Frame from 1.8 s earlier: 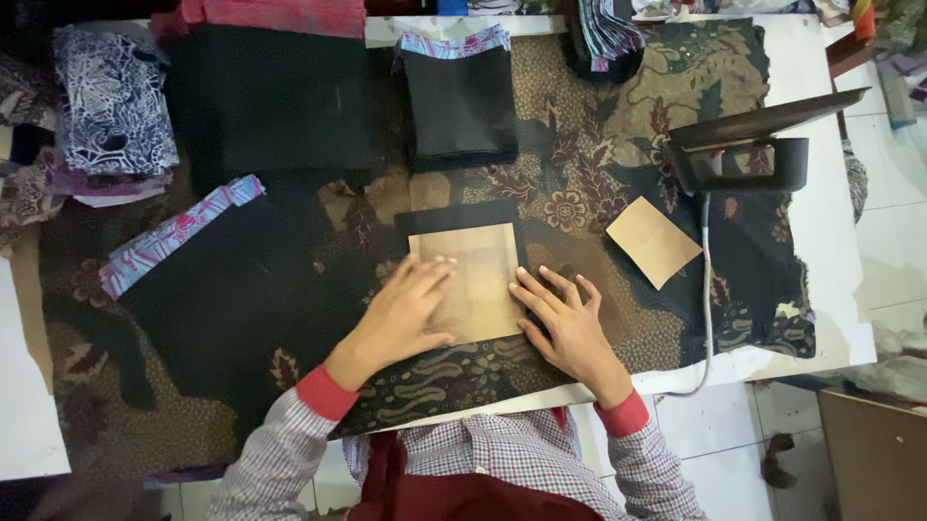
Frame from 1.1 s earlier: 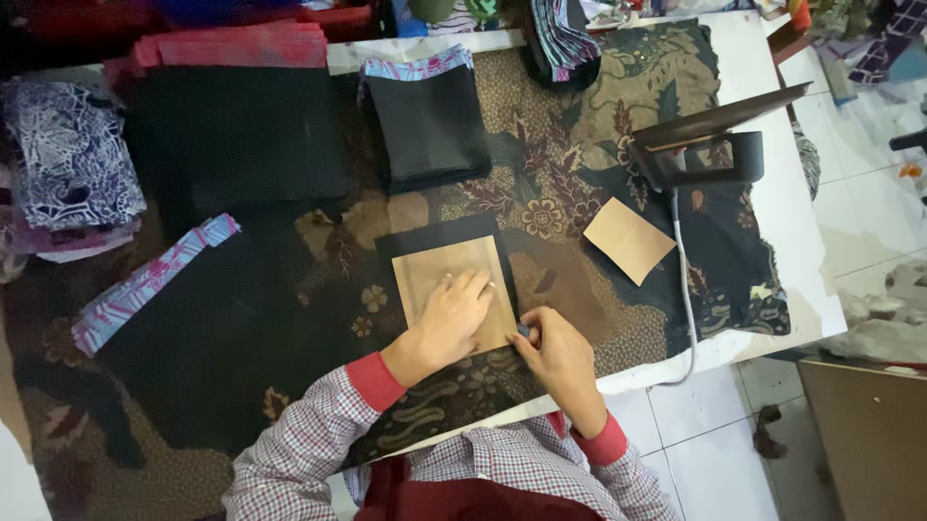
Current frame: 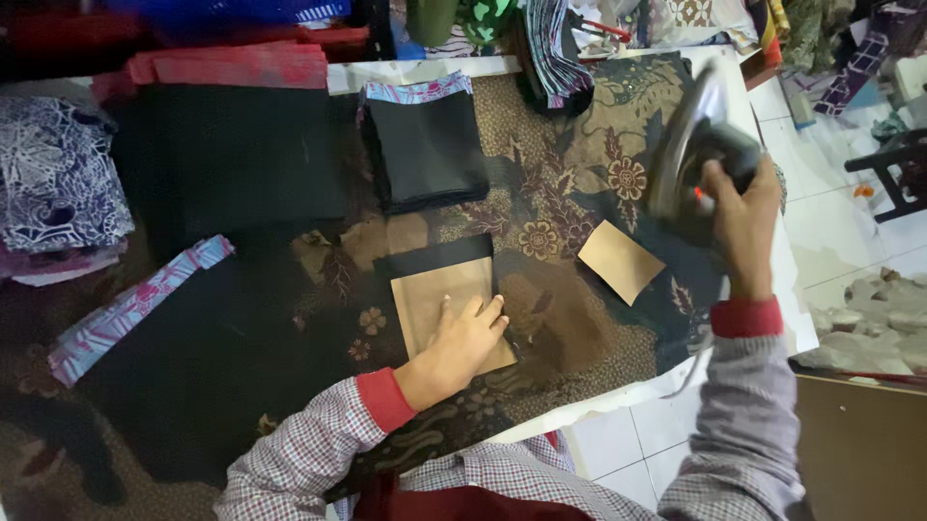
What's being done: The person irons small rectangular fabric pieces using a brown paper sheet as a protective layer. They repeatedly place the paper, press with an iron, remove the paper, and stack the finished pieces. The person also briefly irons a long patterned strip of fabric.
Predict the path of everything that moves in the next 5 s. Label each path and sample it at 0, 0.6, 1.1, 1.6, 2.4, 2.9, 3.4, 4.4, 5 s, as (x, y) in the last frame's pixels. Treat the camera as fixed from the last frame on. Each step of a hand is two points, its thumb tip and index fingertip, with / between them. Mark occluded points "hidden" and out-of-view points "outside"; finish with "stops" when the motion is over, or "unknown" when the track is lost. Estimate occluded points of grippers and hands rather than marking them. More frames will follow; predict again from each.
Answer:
clothes iron: (702, 156) (542, 364) (515, 325) (502, 295) (594, 348) (699, 169) (690, 166) stops
small brown paper card: (621, 262) (621, 262) (621, 262) (621, 262) (621, 262) (621, 262) (603, 256) (467, 245) (575, 208)
left hand: (469, 359)/(503, 314) (470, 355)/(496, 323) (461, 329)/(474, 302) (460, 322)/(467, 302) (462, 336)/(488, 290) (459, 336)/(483, 289) (456, 344)/(485, 288) (456, 360)/(443, 280) (410, 354)/(414, 309)
right hand: (710, 168)/(721, 160) (546, 345)/(571, 349) (523, 307)/(554, 312) (505, 270)/(539, 271) (606, 322)/(624, 310) (689, 195)/(705, 186) (609, 280)/(599, 257) (491, 266)/(458, 251) (451, 353)/(432, 306)

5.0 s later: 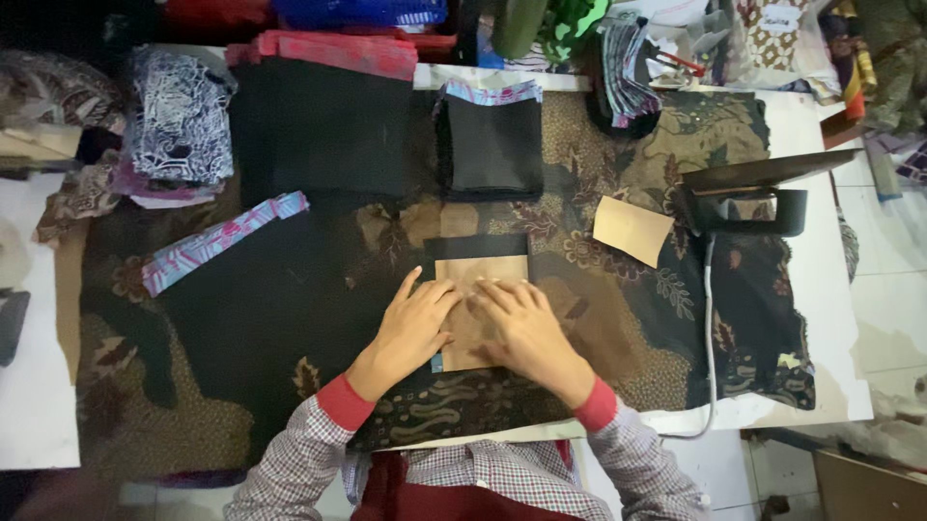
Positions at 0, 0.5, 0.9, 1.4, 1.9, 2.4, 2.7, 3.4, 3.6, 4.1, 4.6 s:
clothes iron: (753, 194) (753, 194) (753, 194) (753, 194) (753, 200) (551, 347) (487, 397) (468, 369) (465, 353) (461, 325) (459, 312)
left hand: (447, 336)/(459, 293) (426, 355)/(414, 325) (439, 360)/(433, 322) (445, 358)/(448, 302) (444, 360)/(450, 305) (439, 356)/(443, 303) (440, 353)/(445, 302) (446, 293)/(446, 294) (430, 268)/(445, 269) (452, 245)/(452, 249) (462, 230)/(460, 229)
right hand: (486, 342)/(477, 292) (472, 356)/(457, 298) (471, 357)/(457, 298) (470, 354)/(463, 300) (752, 218)/(783, 217) (558, 346)/(587, 337) (490, 413)/(518, 394) (468, 367)/(494, 357) (465, 347)/(491, 341) (458, 315)/(486, 314) (457, 294)/(481, 295)

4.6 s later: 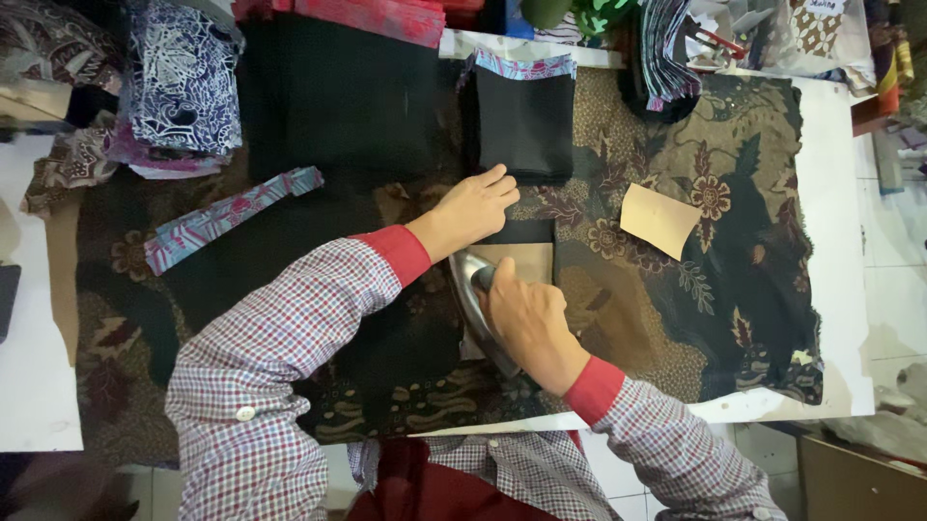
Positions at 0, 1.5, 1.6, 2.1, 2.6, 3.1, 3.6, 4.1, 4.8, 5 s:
clothes iron: (487, 308) (810, 211) stops
small brown paper card: (659, 220) (659, 220) (659, 220) (440, 284) (460, 265) (561, 212) (681, 215) stops
left hand: (488, 217)/(486, 215) (516, 329)/(511, 314) (518, 333)/(512, 316) (525, 340)/(522, 333) (527, 345)/(521, 319) (527, 331)/(526, 319) (530, 296)/(532, 290) (527, 317)/(530, 307) (547, 309)/(561, 286) (548, 309)/(564, 288)
right hand: (483, 286)/(509, 289) (706, 261)/(720, 254) (649, 263)/(670, 229) (476, 318)/(436, 313) (479, 293)/(447, 289) (585, 242)/(563, 209) (570, 281)/(571, 269) (585, 264)/(570, 242) (560, 250)/(570, 230) (557, 248)/(564, 234)

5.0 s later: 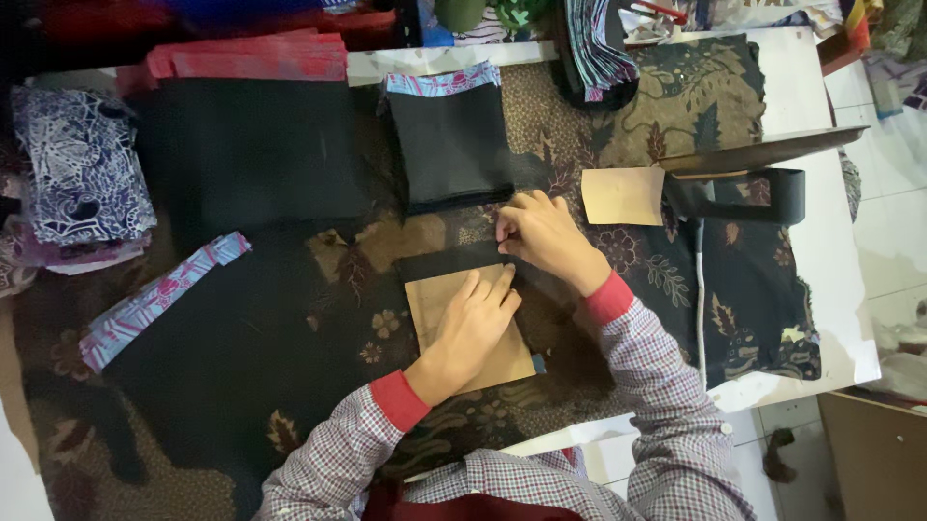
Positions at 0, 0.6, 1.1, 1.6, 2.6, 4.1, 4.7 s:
clothes iron: (746, 178) (746, 178) (746, 178) (746, 178) (548, 293) stops
black fabric pocket piece with blue trim: (453, 262) (455, 271) (458, 277) (456, 281) (447, 276) (428, 270) (424, 265)
left hand: (500, 315)/(513, 291) (502, 313)/(510, 292) (502, 314)/(507, 285) (499, 317)/(511, 290) (496, 318)/(511, 288) (406, 307)/(401, 283) (407, 309)/(407, 290)
right hand: (501, 250)/(505, 235) (522, 274)/(521, 265) (521, 283)/(514, 265) (543, 284)/(531, 266) (531, 273)/(569, 265) (435, 301)/(430, 268) (420, 263)/(414, 251)

